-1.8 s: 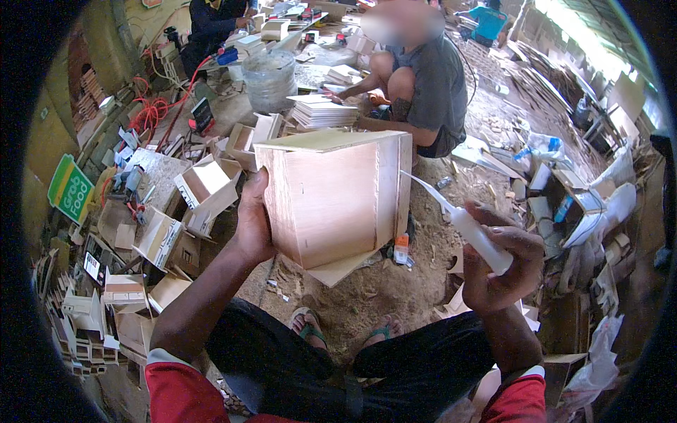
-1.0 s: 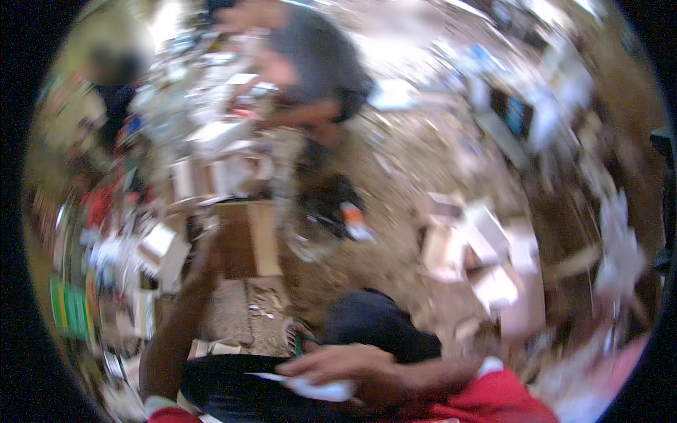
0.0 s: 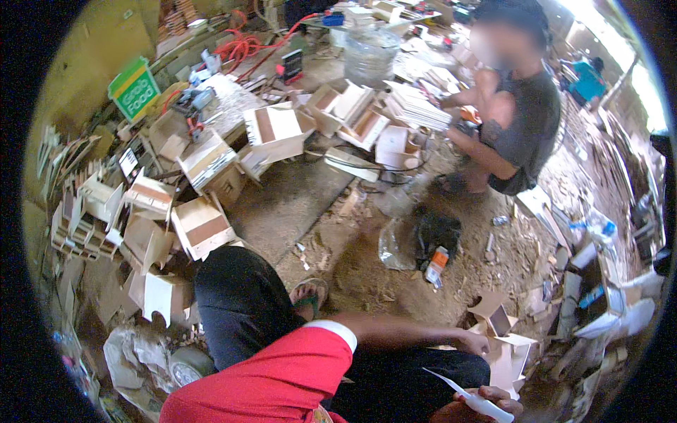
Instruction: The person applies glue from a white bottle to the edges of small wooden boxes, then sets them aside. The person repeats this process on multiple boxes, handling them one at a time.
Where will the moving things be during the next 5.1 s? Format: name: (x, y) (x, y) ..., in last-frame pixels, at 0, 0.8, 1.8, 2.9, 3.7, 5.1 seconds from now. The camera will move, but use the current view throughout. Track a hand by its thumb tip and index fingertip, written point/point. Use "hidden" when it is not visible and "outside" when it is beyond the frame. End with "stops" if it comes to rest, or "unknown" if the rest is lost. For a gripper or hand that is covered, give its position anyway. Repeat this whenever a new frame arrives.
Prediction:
white glue bottle: (487, 407) (466, 373) (525, 340) (504, 252) (506, 257) (493, 266)
wooden box with red-brown band: (275, 133) (276, 133) (328, 98) (391, 214) stops
left hand: (486, 364)/(481, 360) (268, 131)/(261, 133) (312, 103)/(314, 96) (363, 229)/(367, 194) (363, 227)/(368, 193) (368, 233)/(373, 189)
right hand: (492, 412)/(496, 397) (472, 381)/(484, 364) (529, 340)/(538, 318) (478, 251)/(518, 237) (494, 253)/(526, 247) (466, 267)/(504, 254)

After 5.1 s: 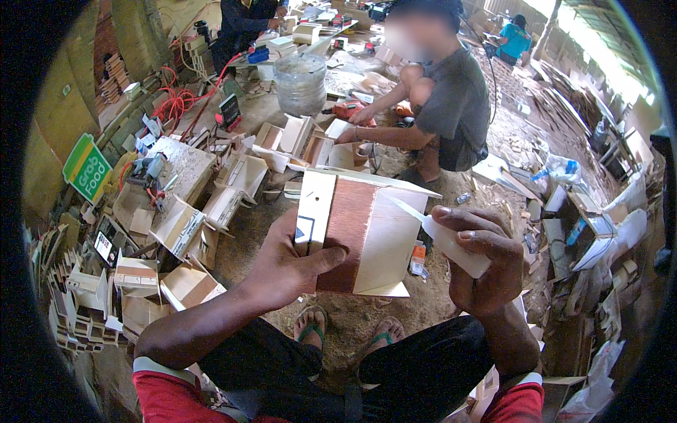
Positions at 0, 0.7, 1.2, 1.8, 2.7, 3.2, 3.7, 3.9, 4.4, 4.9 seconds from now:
white glue bottle: (455, 246) (473, 232) (425, 251) (409, 270) (393, 287) (386, 293) (409, 280) (446, 283) (452, 271) (435, 240)
wooden box with red-brown band: (360, 234) (336, 205) (320, 194) (320, 194) (318, 196) (320, 198) (325, 197) (346, 240) (472, 296) hidden
left hand: (347, 253)/(339, 215) (320, 225)/(316, 204) (307, 204)/(298, 183) (309, 205)/(302, 187) (311, 209)/(302, 180) (314, 208)/(305, 179) (318, 211)/(310, 179) (342, 245)/(332, 226) (449, 302)/(461, 291) (232, 173)/(219, 162)
right hand: (435, 254)/(459, 235) (462, 238)/(486, 214) (415, 258)/(428, 233) (397, 277)/(412, 254) (389, 285)/(391, 275) (381, 293)/(382, 281) (395, 280)/(404, 272) (425, 281)/(456, 273) (444, 287)/(473, 257) (427, 246)/(444, 228)

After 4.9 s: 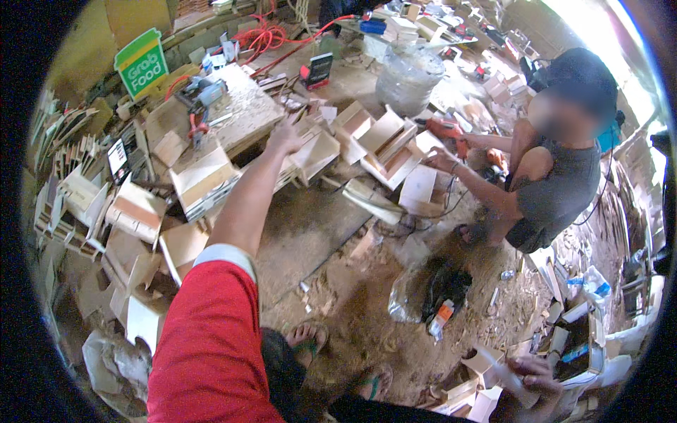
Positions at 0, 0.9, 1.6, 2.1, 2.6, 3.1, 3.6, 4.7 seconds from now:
white glue bottle: (514, 385) (547, 412) outside outside outside outside outside outside
wooden box with black line markings: (311, 150) (421, 176) outside outside outside outside outside outside
left hand: (296, 141)/(287, 121) (354, 171)/(358, 150) (425, 388)/(428, 336) (423, 404)/(433, 355) (419, 407)/(436, 358) (421, 406)/(436, 358) (426, 376)/(437, 328) (430, 379)/(439, 319)
right hand: (502, 386)/(529, 378) outside/(558, 402) outside outside outside outside outside outside

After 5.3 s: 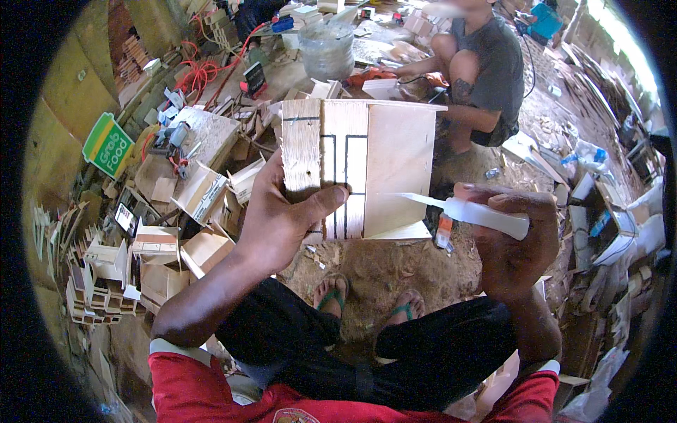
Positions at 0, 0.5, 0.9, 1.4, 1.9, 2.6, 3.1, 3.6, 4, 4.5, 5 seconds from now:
white glue bottle: (486, 217) (507, 215) (472, 200) (409, 167) (416, 171) (430, 163) (436, 171) (527, 176) (521, 185) (501, 209) (494, 208)
wooden box with black line markings: (360, 169) (372, 188) (356, 211) hidden hidden hidden hidden hidden hidden hidden hidden
wooden box printed KEEP DRY: (245, 181) (245, 181) (245, 181) (245, 181) (245, 181) (245, 181) (297, 190) (357, 155) (380, 185) (389, 190) (387, 187)
left hand: (343, 191)/(330, 150) (352, 204)/(345, 170) (348, 215)/(356, 194) (408, 248)/(414, 237) (325, 231)/(326, 227) (260, 186)/(268, 192) (285, 202)/(281, 197) (329, 160)/(323, 151) (358, 191)/(353, 177) (369, 198)/(367, 178) (371, 198)/(370, 179)
right hand: (478, 229)/(496, 201) (499, 228)/(520, 200) (455, 212)/(482, 179) (391, 194)/(409, 136) (403, 184)/(418, 148) (414, 163)/(452, 150) (425, 176)/(449, 156) (523, 179)/(538, 167) (511, 193)/(534, 175) (488, 214)/(514, 196) (480, 211)/(505, 195)

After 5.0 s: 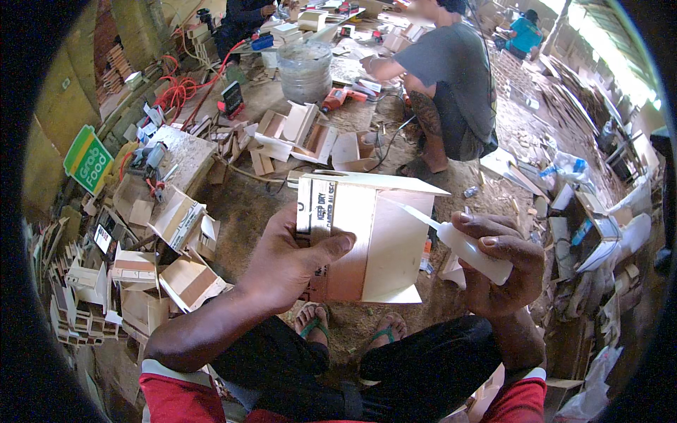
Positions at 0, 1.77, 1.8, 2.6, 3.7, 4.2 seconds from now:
white glue bottle: (474, 253) (426, 265) (424, 265) (434, 258) (426, 314) (414, 311)
wooden box printed KEEP DRY: (363, 240) (321, 202) (322, 202) (325, 205) (310, 283) hidden
left hand: (347, 240)/(346, 219) (308, 197)/(301, 177) (307, 197)/(301, 177) (314, 199)/(305, 182) (337, 277)/(343, 260) (391, 283)/(401, 264)
right hand: (460, 255)/(486, 241) (414, 276)/(429, 252) (413, 276)/(427, 252) (426, 268)/(443, 244) (416, 323)/(433, 298) (416, 323)/(413, 292)

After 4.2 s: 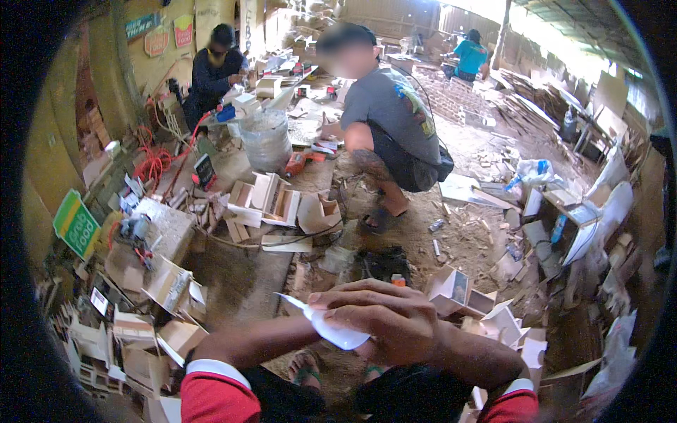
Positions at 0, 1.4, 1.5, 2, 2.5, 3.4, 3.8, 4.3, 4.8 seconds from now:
white glue bottle: (336, 327) (386, 273) (384, 273) (416, 258) (390, 277) (381, 283) (381, 284) (392, 279) (377, 303)
wooden box printed USE NO LEVERS: (168, 284) (266, 246) (284, 257) (304, 266) (303, 271) (310, 278) (310, 279) (295, 272) (280, 264)
left hand: (354, 319)/(363, 303) (240, 239)/(247, 233) (261, 250)/(265, 244) (292, 263)/(288, 251) (301, 271)/(302, 254) (308, 278)/(308, 261) (309, 278)/(310, 262) (300, 271)/(300, 249) (279, 256)/(279, 240)
right hand: (342, 337)/(331, 313) (381, 279)/(388, 260) (381, 280)/(388, 261) (411, 265)/(426, 248) (381, 281)/(396, 269) (375, 290)/(384, 281) (378, 291)/(384, 282) (387, 287)/(401, 271) (373, 307)/(379, 291)

